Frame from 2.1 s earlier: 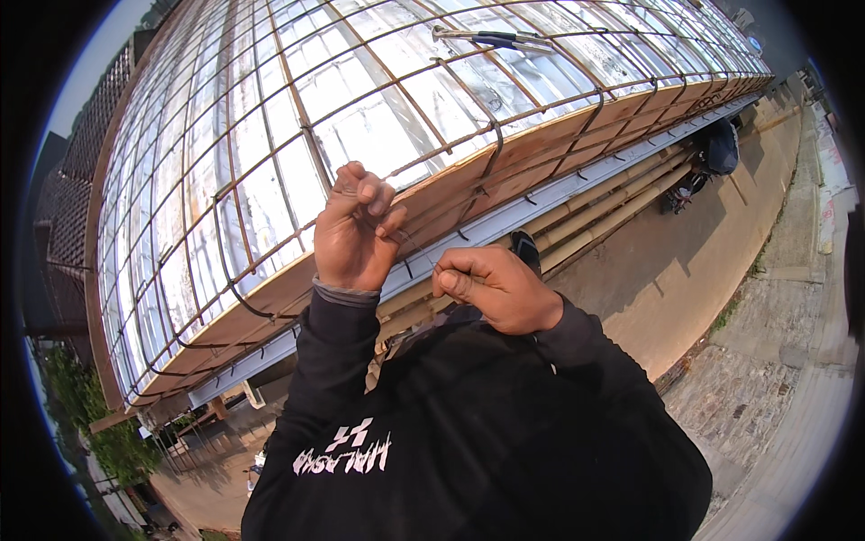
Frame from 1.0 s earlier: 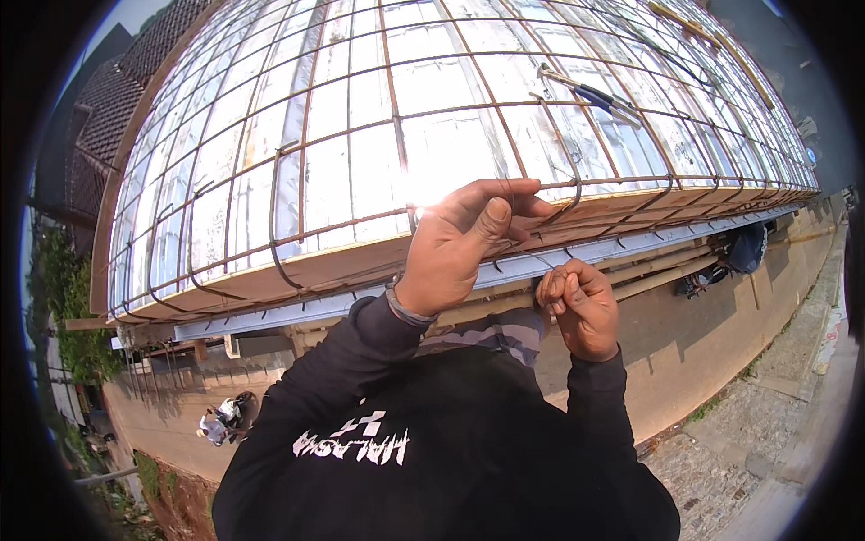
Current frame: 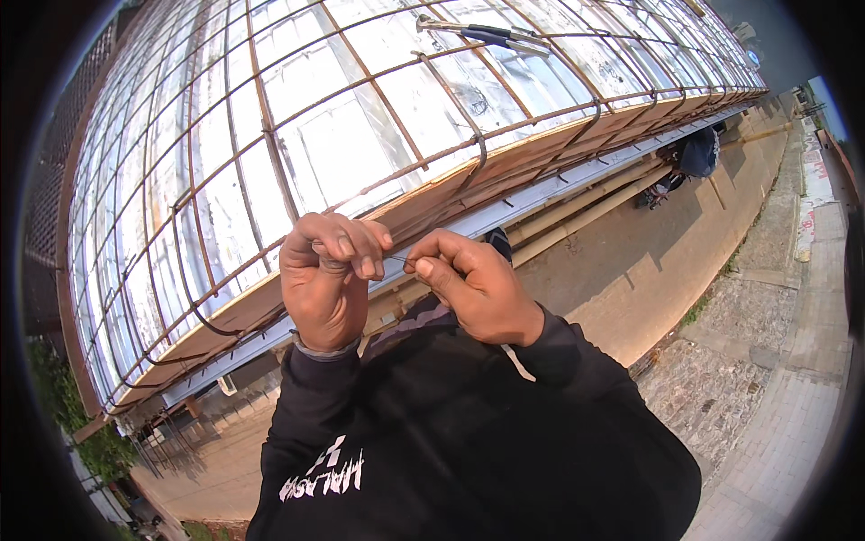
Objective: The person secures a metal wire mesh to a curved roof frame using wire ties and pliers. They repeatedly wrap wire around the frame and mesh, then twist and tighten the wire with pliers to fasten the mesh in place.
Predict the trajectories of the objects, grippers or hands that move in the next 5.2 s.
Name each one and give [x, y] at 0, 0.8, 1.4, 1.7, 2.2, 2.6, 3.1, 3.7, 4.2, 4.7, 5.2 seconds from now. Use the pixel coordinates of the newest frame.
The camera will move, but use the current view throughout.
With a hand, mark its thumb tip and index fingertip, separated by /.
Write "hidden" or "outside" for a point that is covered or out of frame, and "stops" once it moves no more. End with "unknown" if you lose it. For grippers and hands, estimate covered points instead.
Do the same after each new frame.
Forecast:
thin tie wire: [397, 257] [368, 268] [338, 345] [373, 326] [418, 291] [522, 195] [505, 175] [496, 169] [497, 173] [503, 179] [490, 194]
left hand: [331, 243]/[350, 254] [299, 286]/[278, 300] [320, 318]/[291, 333] [308, 302]/[287, 329] [420, 307]/[417, 317] [462, 255]/[459, 233] [455, 208]/[449, 192] [455, 189]/[461, 189] [465, 188]/[466, 190] [463, 189]/[461, 190] [452, 202]/[456, 196]
right hand: [420, 269]/[415, 267] [406, 301]/[398, 339] [361, 365]/[369, 374] [416, 361]/[418, 382] [414, 303]/[404, 310] [524, 208]/[525, 199] [516, 175]/[515, 165] [503, 169]/[514, 169] [521, 159]/[522, 162] [527, 152]/[529, 157] [522, 189]/[523, 195]

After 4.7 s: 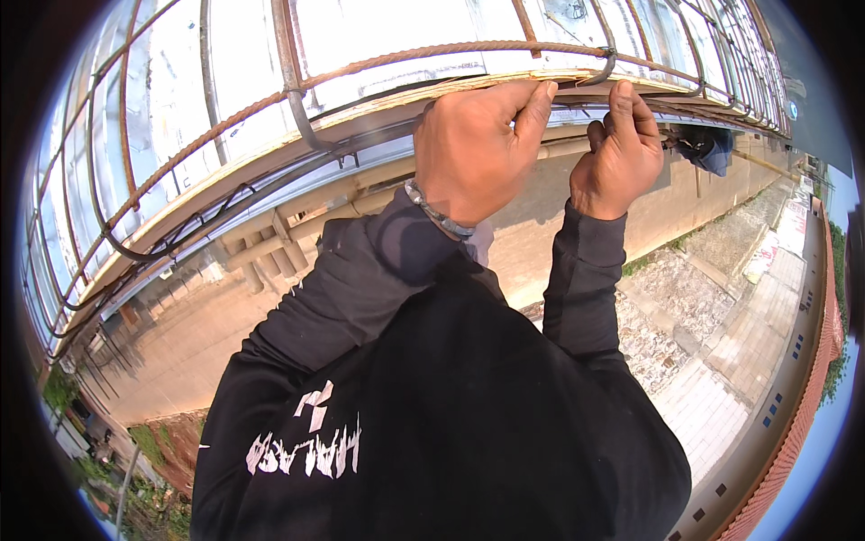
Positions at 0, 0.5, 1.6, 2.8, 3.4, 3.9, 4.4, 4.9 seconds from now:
thin tie wire: [592, 105] [559, 111] [532, 119] [513, 105] [513, 122] [492, 129] hidden hidden
left hand: [549, 96]/[535, 94] [535, 108]/[533, 100] [536, 166]/[529, 155] [528, 120]/[496, 141] [516, 130]/[497, 158] [514, 147]/[482, 122] [496, 107]/[486, 123] [503, 142]/[453, 142]
right hand: [627, 90]/[620, 94] [584, 117]/[578, 122] [526, 119]/[524, 112] [511, 106]/[501, 104] [523, 118]/[516, 111] [506, 124]/[500, 120] [483, 122]/[477, 133] [478, 125]/[477, 124]

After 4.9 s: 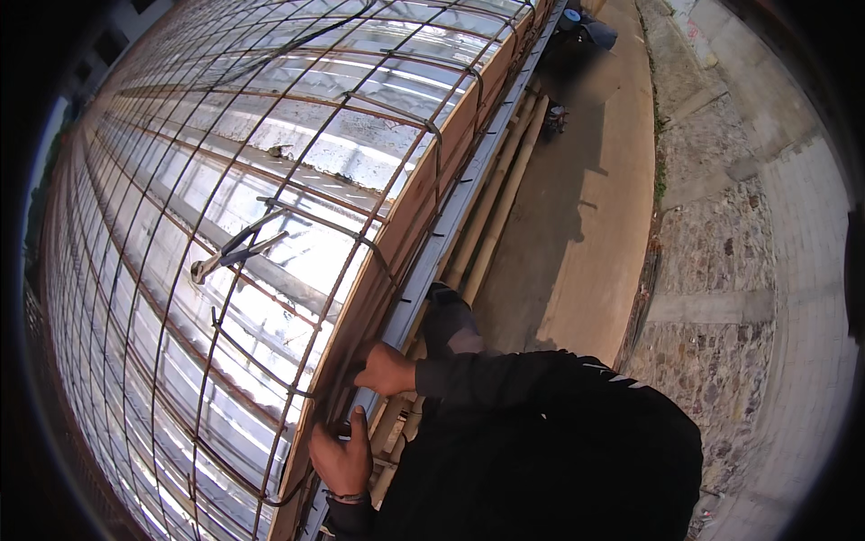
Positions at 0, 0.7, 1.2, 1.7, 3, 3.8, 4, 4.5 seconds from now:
left hand: [357, 412]/[344, 430] [344, 413]/[342, 421] [369, 425]/[336, 412] [350, 403]/[337, 409] [345, 429]/[336, 432] [345, 412]/[348, 424] [341, 411]/[349, 424] [340, 419]/[350, 431]

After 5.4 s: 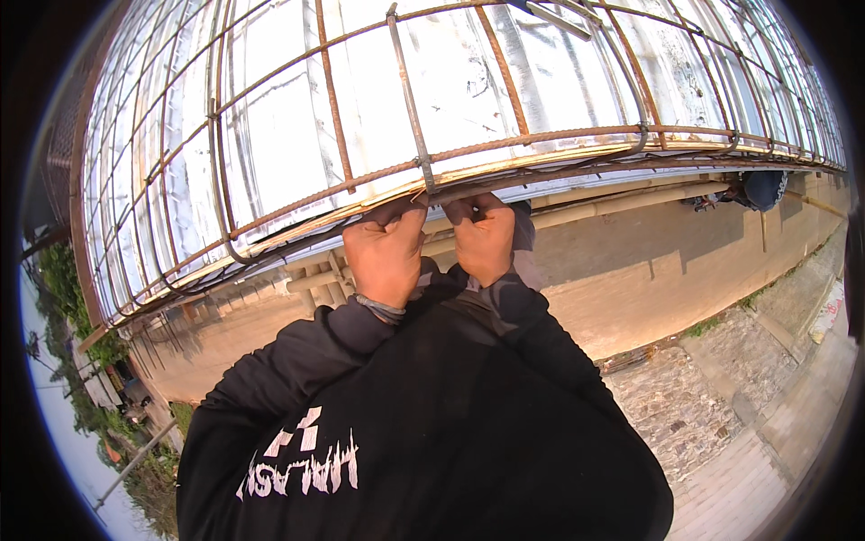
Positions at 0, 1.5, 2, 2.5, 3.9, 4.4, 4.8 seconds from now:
thin tie wire: [432, 202] [437, 216] [427, 222] [425, 216] [444, 204] hidden hidden
left hand: [417, 223]/[421, 213] [435, 239]/[408, 229] [421, 243]/[415, 253] [416, 234]/[406, 217] [430, 210]/[417, 231] [399, 193]/[402, 199] [395, 182]/[401, 187]

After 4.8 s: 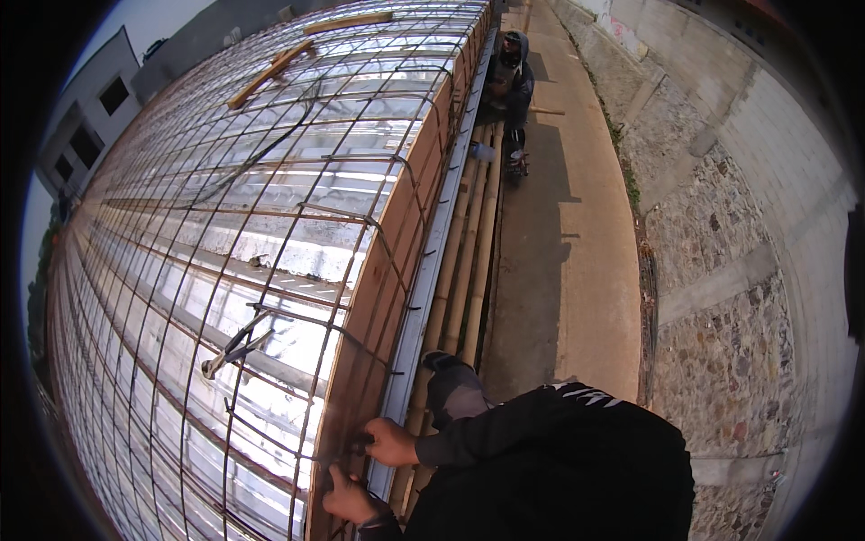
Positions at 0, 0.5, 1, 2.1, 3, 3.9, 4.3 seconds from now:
thin tie wire: hidden hidden [355, 451] [342, 451] [347, 470] [347, 465] [348, 457]
left hand: [335, 465]/[342, 463] [342, 462]/[352, 468] [359, 458]/[359, 459] [368, 449]/[373, 449] [344, 474]/[371, 477] [331, 480]/[341, 489] [370, 464]/[384, 467]
right hand: [358, 453]/[362, 447] [355, 448]/[370, 447] [360, 448]/[368, 452] [341, 465]/[362, 457] [360, 469]/[356, 462] [355, 449]/[357, 457] [348, 461]/[359, 465]

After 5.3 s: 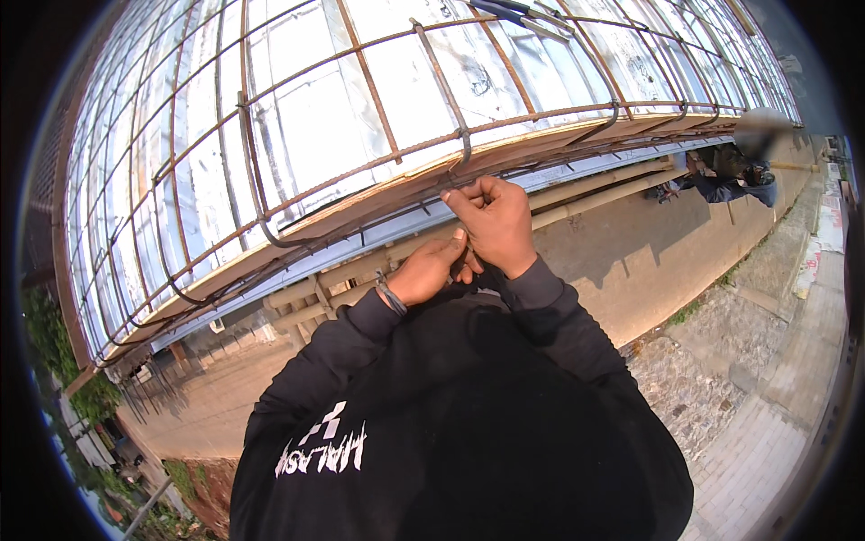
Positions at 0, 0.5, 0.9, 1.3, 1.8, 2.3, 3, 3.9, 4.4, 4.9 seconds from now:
blue-handled end-cutting pliers: [511, 14] [511, 14] [492, 2] [656, 150] [516, 256] [509, 251] [461, 243] [493, 224] [492, 256] [493, 260]
thin tie wire: [456, 189] [449, 200] [467, 193] [468, 202] [489, 188] [476, 183] [458, 180] stops
left hand: [468, 237]/[473, 270] [439, 265]/[432, 251] [477, 215]/[486, 221] [467, 232]/[467, 237] [493, 208]/[507, 216] [495, 209]/[508, 215] [507, 203]/[526, 206] [486, 248]/[500, 255] [450, 221]/[503, 202] [497, 215]/[501, 242]
right hand: [450, 193]/[460, 206] [477, 162]/[496, 138] [501, 12]/outside [639, 147]/[601, 144] [505, 272]/[496, 260] [500, 273]/[483, 249] [509, 262]/[470, 244] [489, 255]/[498, 232] [483, 285]/[470, 257] [480, 292]/[486, 271]

